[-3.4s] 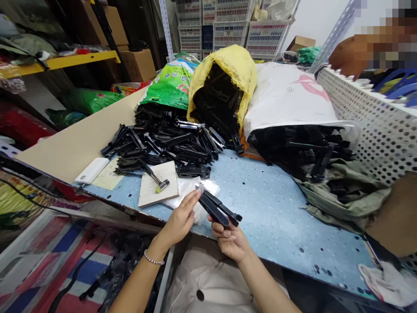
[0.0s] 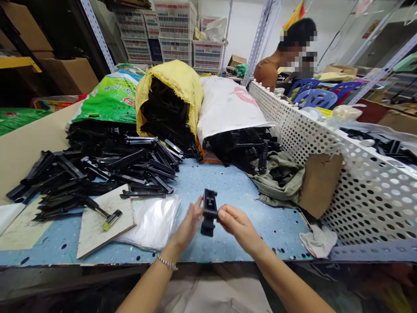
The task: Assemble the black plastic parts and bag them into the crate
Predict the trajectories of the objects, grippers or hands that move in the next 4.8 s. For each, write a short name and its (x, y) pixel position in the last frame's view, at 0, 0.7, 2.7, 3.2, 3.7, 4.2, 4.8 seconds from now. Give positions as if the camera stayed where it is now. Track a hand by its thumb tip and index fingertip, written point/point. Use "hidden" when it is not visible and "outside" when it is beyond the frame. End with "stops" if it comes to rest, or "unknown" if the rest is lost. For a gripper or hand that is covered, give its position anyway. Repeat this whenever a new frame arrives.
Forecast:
black plastic part assembly: (209, 212) (219, 211) (235, 207) stops
black plastic part: hidden hidden (158, 180) (187, 212) (187, 207) (214, 239) (212, 245)
black plastic part: hidden hidden (162, 168) (162, 168) (162, 168) (181, 186) (201, 215)
right hand: (219, 211)/(221, 223) (226, 199)/(231, 208) (173, 179)/(174, 185) (206, 193)/(203, 195) (200, 233)/(204, 238) (189, 189)/(188, 186) (207, 183)/(209, 190)

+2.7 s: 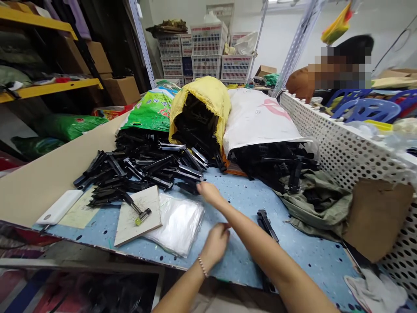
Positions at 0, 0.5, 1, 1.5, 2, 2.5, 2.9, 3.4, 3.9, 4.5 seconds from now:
black plastic part assembly: (268, 227) (268, 227) (268, 227) (268, 227) (268, 227) (268, 227) (268, 227) (268, 227) (270, 234) (262, 221)
black plastic part: (188, 187) (220, 223) (218, 218) (239, 256) (246, 263) (246, 263) (246, 263) (246, 263) (246, 263) (244, 244)
black plastic part: (189, 175) (189, 175) (189, 175) (205, 194) (226, 227) (216, 220) (217, 220) (216, 225) (221, 228) (227, 231)
left hand: (222, 222)/(224, 220) (225, 216)/(221, 205) (218, 207)/(217, 202) (235, 235)/(232, 224) (232, 220)/(232, 221) (226, 216)/(213, 200) (224, 210)/(216, 199) (224, 215)/(214, 203) unknown
right hand: (198, 186)/(198, 192) (232, 206)/(227, 208) (224, 246)/(227, 252) (212, 198)/(211, 195) (233, 196)/(234, 203) (225, 237)/(228, 249) (227, 241)/(224, 237) (225, 248)/(224, 248) (265, 250)/(268, 229) (260, 241)/(263, 219)

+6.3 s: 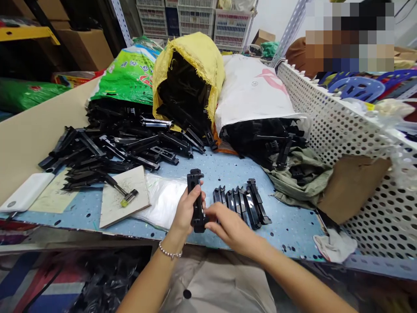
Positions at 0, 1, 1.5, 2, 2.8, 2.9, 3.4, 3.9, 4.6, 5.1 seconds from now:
black plastic part assembly: (259, 202) (259, 202) (259, 202) (259, 202) (259, 202) (259, 196) (269, 199) stops
black plastic part assembly: (197, 200) (219, 194) (224, 204) (229, 225) (203, 204) (205, 209) (217, 231) (217, 196) (185, 183) (187, 185)
black plastic part pair: hidden hidden hidden hidden (257, 216) (223, 221) stops
clear plastic bag: hidden hidden hidden hidden hidden hidden hidden (174, 196) (169, 204) (171, 204)
left hand: (202, 186)/(204, 183) (226, 213)/(225, 187) (216, 227)/(226, 221) (228, 238)/(250, 226) (211, 200)/(209, 192) (211, 201)/(209, 195) (214, 248)/(222, 225) (180, 208)/(179, 208) (173, 204)/(171, 207) (177, 206)/(174, 211)
right hand: (208, 217)/(206, 212) (215, 223)/(218, 233) (235, 193)/(236, 203) unknown

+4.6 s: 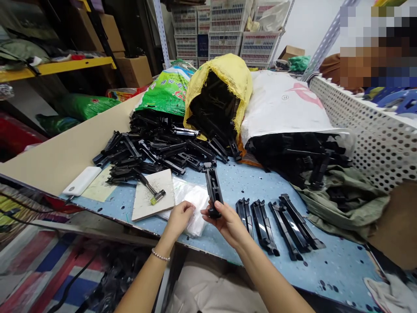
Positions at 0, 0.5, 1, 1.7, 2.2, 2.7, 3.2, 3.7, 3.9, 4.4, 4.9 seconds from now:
black plastic part assembly: (213, 190) (214, 192) (215, 193) (212, 197) (213, 198) (220, 211) (205, 212) (135, 280) hidden hidden hidden
black plastic part pair: (244, 217) (244, 217) (244, 217) (244, 217) (244, 217) (244, 217) (244, 217) (246, 228) (235, 225) (240, 215) (211, 205)
clear plastic bag: (194, 209) (194, 209) (193, 208) (193, 209) (194, 210) (196, 211) (202, 207) (138, 288) hidden hidden hidden
left hand: (197, 209)/(194, 213) (201, 213)/(197, 217) (193, 205)/(193, 209) (192, 210)/(185, 209) (197, 213)/(193, 212) (187, 213)/(195, 204) (203, 245)/(222, 223) (124, 294)/(140, 284) (144, 284)/(148, 289) (204, 214)/(204, 219) (199, 209)/(194, 212)
right hand: (217, 204)/(212, 206) (219, 204)/(215, 206) (217, 201)/(215, 204) (215, 205)/(214, 208) (215, 206)/(215, 210) (226, 221)/(216, 226) (211, 234)/(210, 219) (244, 214)/(232, 213) (247, 212)/(236, 211) (241, 224)/(233, 221) (209, 217)/(205, 214)

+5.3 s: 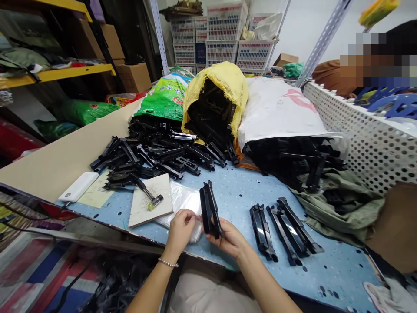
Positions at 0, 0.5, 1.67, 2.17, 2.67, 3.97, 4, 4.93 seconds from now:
black plastic part pair: (210, 210) (214, 210) (224, 219) (161, 279) hidden hidden hidden hidden
black plastic part pair: (263, 232) (263, 232) (263, 232) (263, 232) (250, 244) (224, 210) (223, 210) (202, 227)
clear plastic bag: (188, 213) (189, 214) (218, 211) (160, 265) hidden hidden hidden hidden
left hand: (194, 219)/(195, 219) (187, 218)/(194, 217) (198, 235)/(213, 220) (163, 289)/(175, 275) (167, 296)/(160, 304) (195, 211)/(188, 215) (195, 212)/(188, 215) (175, 217)/(190, 197)
right hand: (210, 222)/(204, 219) (212, 221)/(210, 224) (226, 227)/(223, 223) (234, 236)/(222, 227) (263, 236)/(257, 235) (226, 221)/(220, 222) (224, 219)/(218, 220) (208, 237)/(203, 241)

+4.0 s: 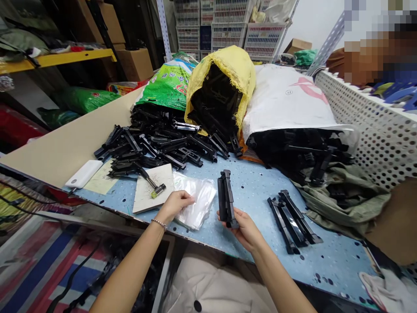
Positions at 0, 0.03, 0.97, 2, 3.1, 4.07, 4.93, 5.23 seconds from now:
black plastic part assembly: (300, 217) (300, 217) (300, 217) (300, 217) (300, 217) (295, 215) (234, 207) (220, 197)
black plastic part pair: (226, 199) (225, 198) (205, 214) hidden hidden hidden hidden hidden
black plastic part pair: (285, 224) (285, 224) (285, 224) (275, 229) (223, 199) hidden hidden hidden
clear plastic bag: (196, 200) (196, 200) (195, 199) (148, 266) hidden hidden hidden hidden
left hand: (197, 200)/(190, 203) (198, 201)/(190, 204) (178, 205)/(192, 186) (168, 278)/(164, 281) (186, 205)/(188, 207) unknown
right hand: (227, 210)/(222, 211) (226, 208)/(220, 209) (210, 225)/(204, 228) (286, 237)/(282, 223) (224, 207)/(223, 210) (303, 224)/(302, 220) (239, 220)/(233, 222) (225, 208)/(218, 209)

